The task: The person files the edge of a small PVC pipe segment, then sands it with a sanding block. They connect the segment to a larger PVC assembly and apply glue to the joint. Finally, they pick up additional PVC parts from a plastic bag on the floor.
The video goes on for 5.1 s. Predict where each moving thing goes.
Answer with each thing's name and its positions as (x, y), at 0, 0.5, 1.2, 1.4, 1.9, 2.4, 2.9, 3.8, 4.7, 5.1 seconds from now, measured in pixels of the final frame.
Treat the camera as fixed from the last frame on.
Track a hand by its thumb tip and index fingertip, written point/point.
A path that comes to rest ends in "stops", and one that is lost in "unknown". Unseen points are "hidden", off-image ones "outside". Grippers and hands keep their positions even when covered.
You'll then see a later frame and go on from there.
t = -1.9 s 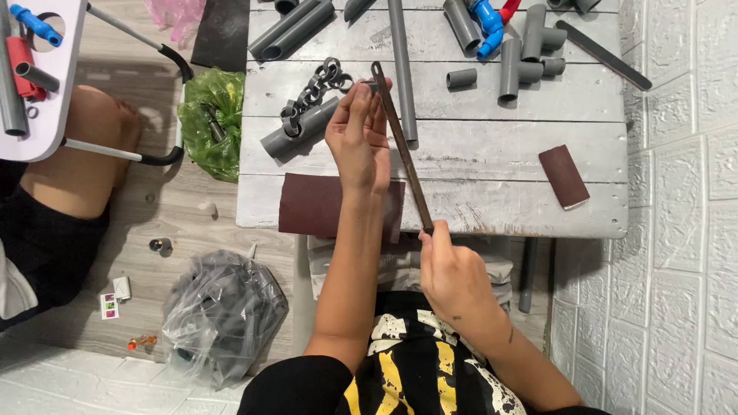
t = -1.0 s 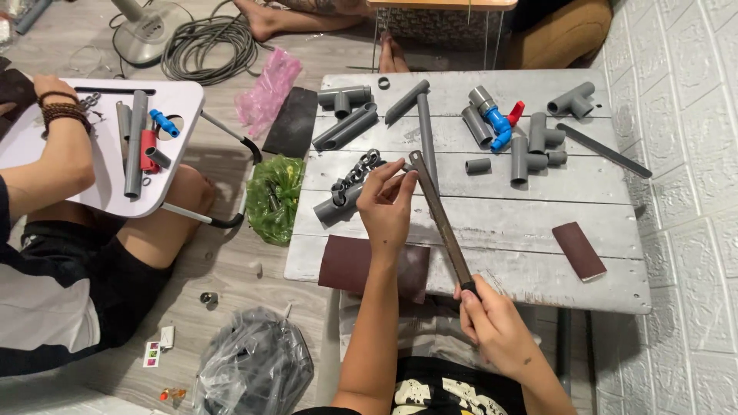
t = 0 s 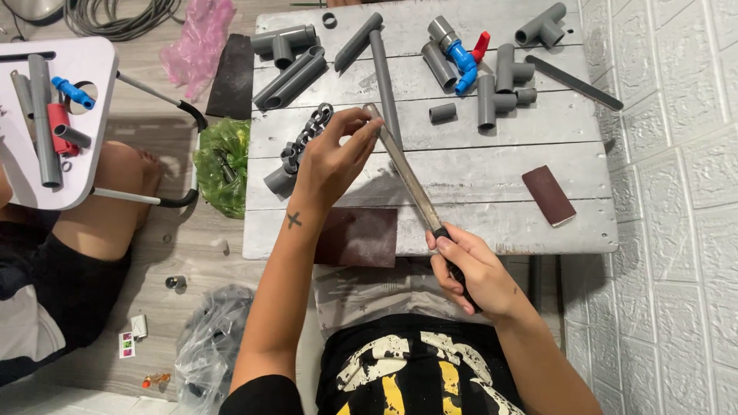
long metal file with black handle: (422, 203) (405, 192) (405, 175) (406, 172) (403, 152) (400, 147) (396, 145) (390, 155) (387, 173) (387, 164)
small gray PVC ring: (376, 123) (356, 106) (377, 121) (384, 128) (386, 121) (386, 125) (379, 118) (378, 139) (359, 126) (369, 131)
left hand: (371, 128)/(383, 122) (351, 108)/(362, 105) (372, 121)/(379, 123) (383, 130)/(384, 121) (389, 126)/(385, 116) (392, 129)/(385, 121) (384, 122)/(376, 115) (371, 135)/(378, 135) (354, 123)/(355, 117) (367, 133)/(363, 124)
right hand: (442, 242)/(428, 250) (424, 236)/(410, 244) (424, 218)/(410, 224) (417, 212)/(411, 226) (413, 197)/(407, 208) (410, 194)/(402, 206) (407, 187)/(399, 200) (406, 199)/(393, 206) (400, 219)/(393, 229) (401, 209)/(393, 221)

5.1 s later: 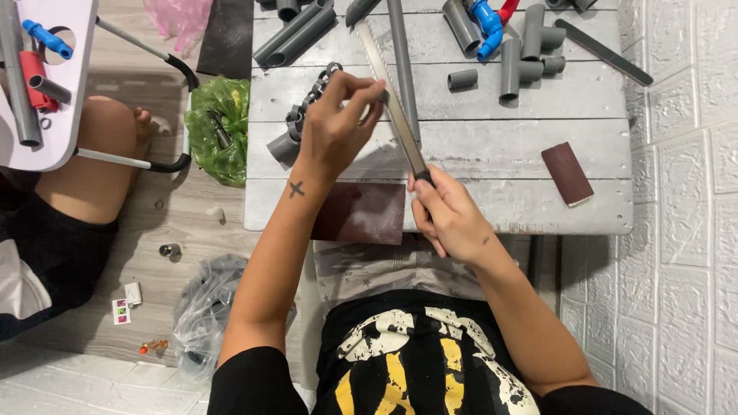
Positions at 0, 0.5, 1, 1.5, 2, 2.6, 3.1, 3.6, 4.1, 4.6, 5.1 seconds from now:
long metal file with black handle: (405, 133) (404, 129) (410, 126) (406, 129) (407, 132) (403, 141) (401, 140) (401, 142) (405, 166) (477, 149) (473, 147)
small gray PVC ring: (384, 96) (390, 103) (397, 108) (389, 104) (392, 107) (376, 96) (379, 103) (383, 104) (354, 92) (363, 137) (411, 207)
left hand: (381, 97)/(379, 88) (389, 104)/(385, 93) (398, 110)/(392, 95) (386, 103)/(385, 91) (386, 104)/(381, 93) (372, 95)/(369, 82) (376, 100)/(373, 91) (382, 103)/(375, 95) (345, 88)/(350, 81) (375, 143)/(366, 121) (419, 204)/(411, 193)
right hand: (417, 182)/(408, 195) (418, 175)/(411, 187) (421, 174)/(414, 185) (418, 178)/(411, 190) (420, 185)/(412, 195) (417, 191)/(410, 202) (415, 190)/(405, 200) (414, 191)/(406, 201) (426, 219)/(421, 231) (491, 197)/(499, 174) (407, 224)/(418, 205)

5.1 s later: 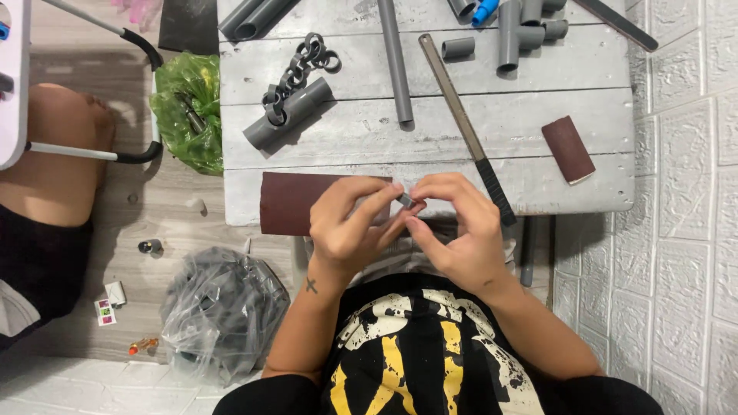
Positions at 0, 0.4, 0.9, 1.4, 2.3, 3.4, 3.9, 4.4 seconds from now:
small gray PVC ring: (406, 201) (438, 228) (449, 229) (440, 205) (439, 214) (426, 225) (433, 224) hidden
small folded maroon sandpaper: (567, 149) (567, 149) (567, 149) (569, 150) (467, 215) (454, 215) (454, 203) (440, 233)
large maroon sandpaper sheet: (323, 205) (329, 202) (353, 176) stops
left hand: (414, 197)/(405, 186) (358, 210)/(341, 196) (447, 236)/(439, 210) (442, 213)/(446, 182) (447, 220)/(441, 195) (430, 229)/(433, 201) (437, 233)/(442, 206) (448, 234)/(451, 204)
right hand: (402, 220)/(413, 198) (434, 248)/(439, 239) (437, 246)/(476, 233) (562, 161)/(594, 138) (470, 227)/(464, 211) (473, 249)/(459, 235) (479, 231)/(458, 219) (449, 244)/(431, 242)

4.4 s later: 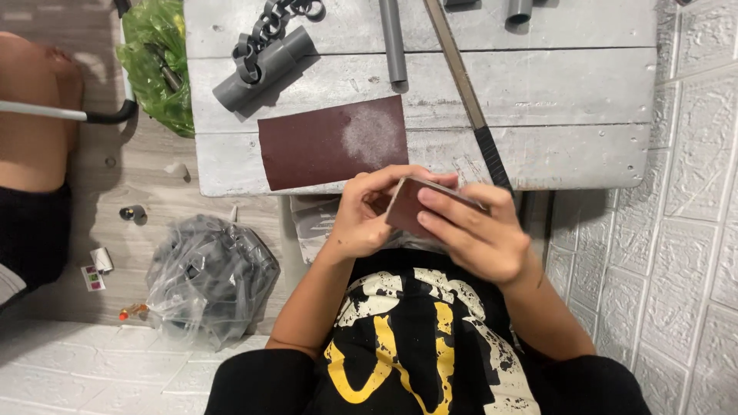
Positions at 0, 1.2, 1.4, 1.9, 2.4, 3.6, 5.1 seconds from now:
small gray PVC ring: hidden hidden (432, 132) (432, 132) (432, 132) (437, 169) (431, 197)
small folded maroon sandpaper: (427, 209) (470, 163) (469, 172) (465, 173) (462, 172) (477, 178) (492, 191)
left hand: (435, 210)/(441, 177) (441, 150)/(454, 140) (437, 151)/(457, 149) (450, 166)/(455, 159) (445, 175)/(453, 165) (435, 177)/(447, 157) (438, 212)/(443, 181)
right hand: (436, 222)/(417, 219) (459, 200)/(487, 150) (478, 159)/(482, 160) (463, 172)/(463, 169) (468, 180)/(463, 183) (488, 195)/(481, 177) (514, 189)/(512, 182)

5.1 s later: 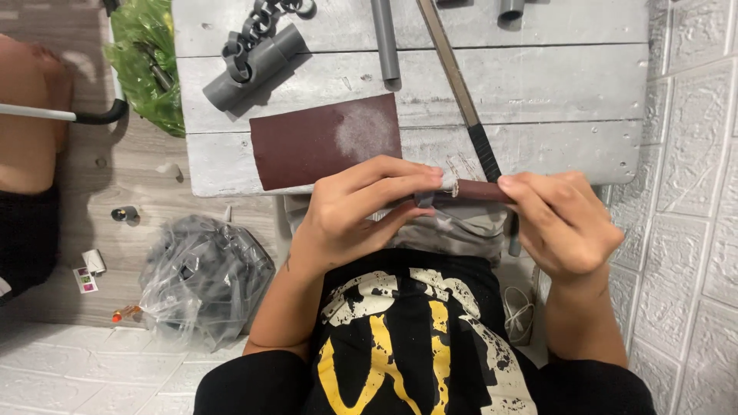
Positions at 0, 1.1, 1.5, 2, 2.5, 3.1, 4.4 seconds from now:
small gray PVC ring: (426, 197) (426, 216) (405, 215) (398, 205) (391, 196) (410, 195) (399, 181)
small folded maroon sandpaper: (487, 191) (462, 204) (523, 195) (438, 210) (441, 196) (444, 199) (455, 192)
left hand: (433, 212)/(437, 181) (445, 228)/(440, 207) (422, 233)/(406, 205) (410, 232)/(390, 193) (396, 225)/(384, 187) (424, 220)/(406, 184) (403, 202)/(391, 169)
right hand: (510, 187)/(508, 180) (467, 198)/(468, 192) (547, 181)/(543, 178) (440, 211)/(446, 204) (457, 204)/(457, 195) (474, 189)/(456, 197) (465, 204)/(467, 190)

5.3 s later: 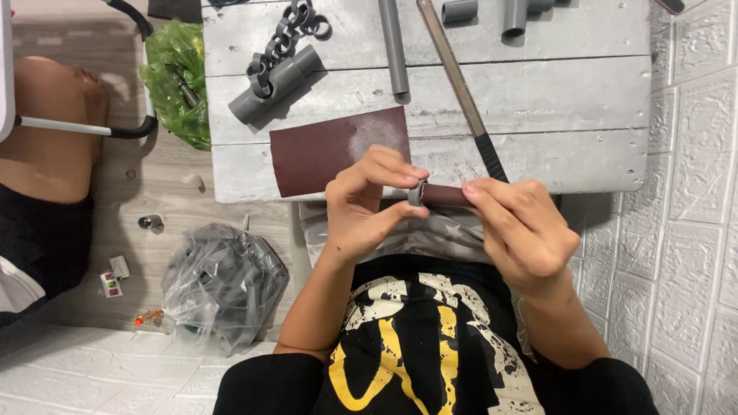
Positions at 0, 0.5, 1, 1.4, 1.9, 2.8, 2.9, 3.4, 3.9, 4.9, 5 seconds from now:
small gray PVC ring: (417, 193) (427, 197) (408, 192) (395, 186) (424, 202) (423, 194) (424, 191) (421, 190) (417, 183) (420, 196) (438, 202)
small folded maroon sandpaper: (453, 197) (445, 195) (504, 178) (474, 190) (453, 211) (448, 199) (463, 187) (439, 200) (485, 163) (525, 108) (525, 108)
left hand: (431, 217)/(414, 186) (440, 212)/(427, 191) (414, 212)/(401, 171) (402, 207)/(387, 183) (424, 223)/(415, 208) (420, 214)/(417, 208) (419, 210)/(414, 202) (423, 209)/(421, 172) (435, 202)/(412, 171) (398, 193)/(405, 186) (362, 173)/(374, 174)
right hand: (473, 192)/(465, 195) (477, 198)/(454, 190) (530, 176)/(528, 168) (484, 191)/(484, 185) (465, 220)/(465, 209) (458, 207)/(458, 194) (469, 203)/(470, 184) (443, 215)/(455, 204) (482, 179)/(498, 166) (430, 193)/(425, 191) (440, 190)/(432, 194)

